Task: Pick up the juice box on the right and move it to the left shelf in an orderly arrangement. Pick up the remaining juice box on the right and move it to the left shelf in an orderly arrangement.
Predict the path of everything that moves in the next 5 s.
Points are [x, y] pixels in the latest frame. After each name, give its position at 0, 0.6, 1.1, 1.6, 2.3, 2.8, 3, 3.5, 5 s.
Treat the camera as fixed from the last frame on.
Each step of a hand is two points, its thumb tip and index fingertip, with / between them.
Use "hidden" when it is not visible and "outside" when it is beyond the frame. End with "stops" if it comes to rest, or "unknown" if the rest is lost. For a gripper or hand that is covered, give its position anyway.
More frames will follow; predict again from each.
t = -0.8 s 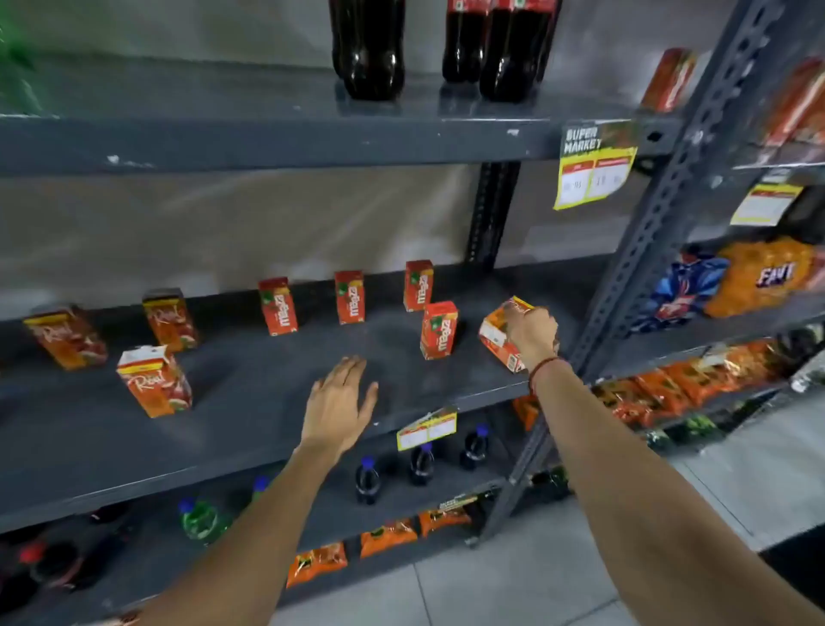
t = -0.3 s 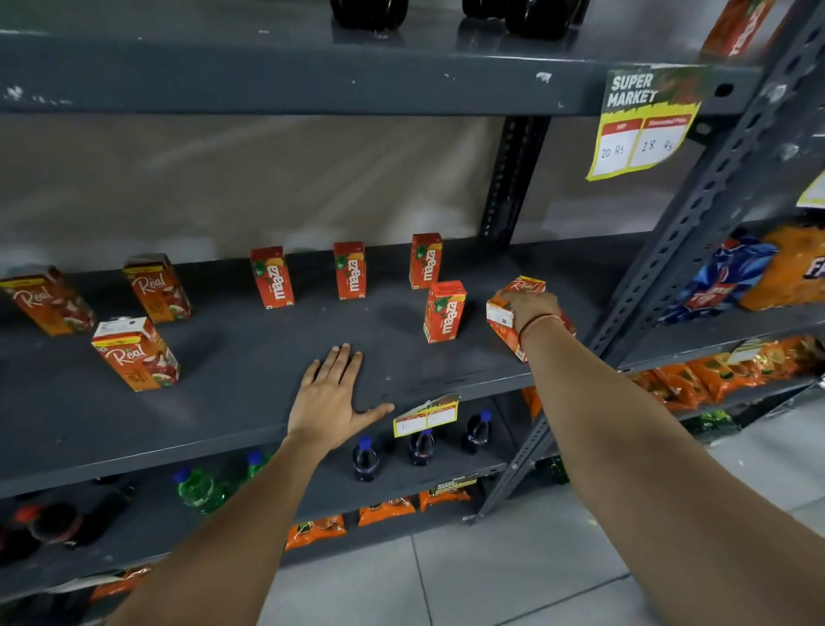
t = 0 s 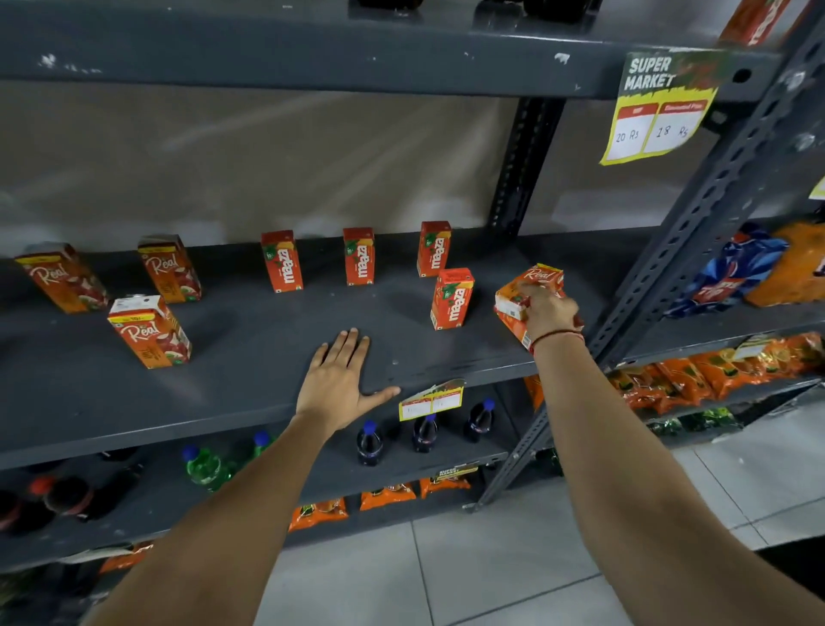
orange Real juice box: [526, 303] [341, 310] [25, 357] [43, 351] stops
red Maaza juice box: hidden [524, 320] [524, 320] [524, 320] [524, 320] [512, 310] [517, 316] [524, 312] [381, 300]
left hand: [396, 386]/[362, 335] [299, 405]/[286, 374] [35, 444]/[45, 424] [53, 452]/[46, 415] [272, 395]/[275, 375] [339, 381]/[331, 357] [340, 382]/[331, 358] [354, 398]/[333, 351] [353, 396]/[330, 357]
right hand: [524, 283]/[541, 297] [329, 332]/[347, 303] [26, 381]/[55, 343] [59, 387]/[79, 355] [331, 345]/[335, 336] [517, 315]/[542, 308] [503, 299]/[523, 307] [506, 314]/[522, 316] [541, 300]/[561, 299]

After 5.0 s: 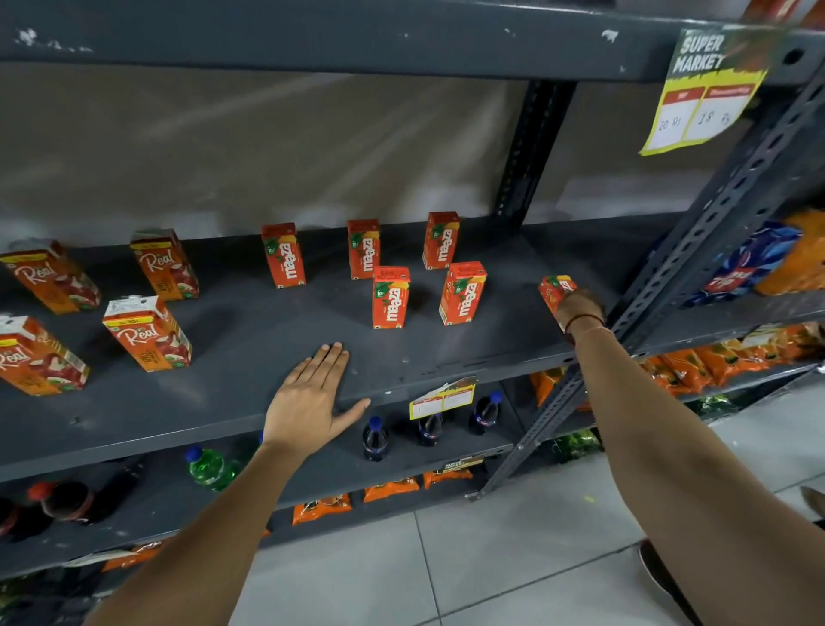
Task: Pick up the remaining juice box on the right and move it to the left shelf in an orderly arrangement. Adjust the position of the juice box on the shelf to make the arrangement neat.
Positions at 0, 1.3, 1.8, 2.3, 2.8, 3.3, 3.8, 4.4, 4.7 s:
red Maaza juice box: [559, 296] [320, 303] [294, 315] stops
left hand: [364, 396]/[338, 355] [308, 406]/[286, 365] [291, 358]/[255, 326] [305, 346]/[290, 317] [303, 349]/[290, 323] [306, 349]/[289, 319] [113, 403]/[104, 400] [63, 398]/[44, 354] [57, 391]/[54, 355]
right hand: [552, 293]/[572, 291] [314, 313]/[327, 285] [352, 322]/[368, 324] [375, 331]/[389, 299] [373, 338]/[381, 302] [375, 342]/[389, 300] [263, 380]/[271, 370] [159, 374]/[183, 334] [157, 373]/[179, 338]

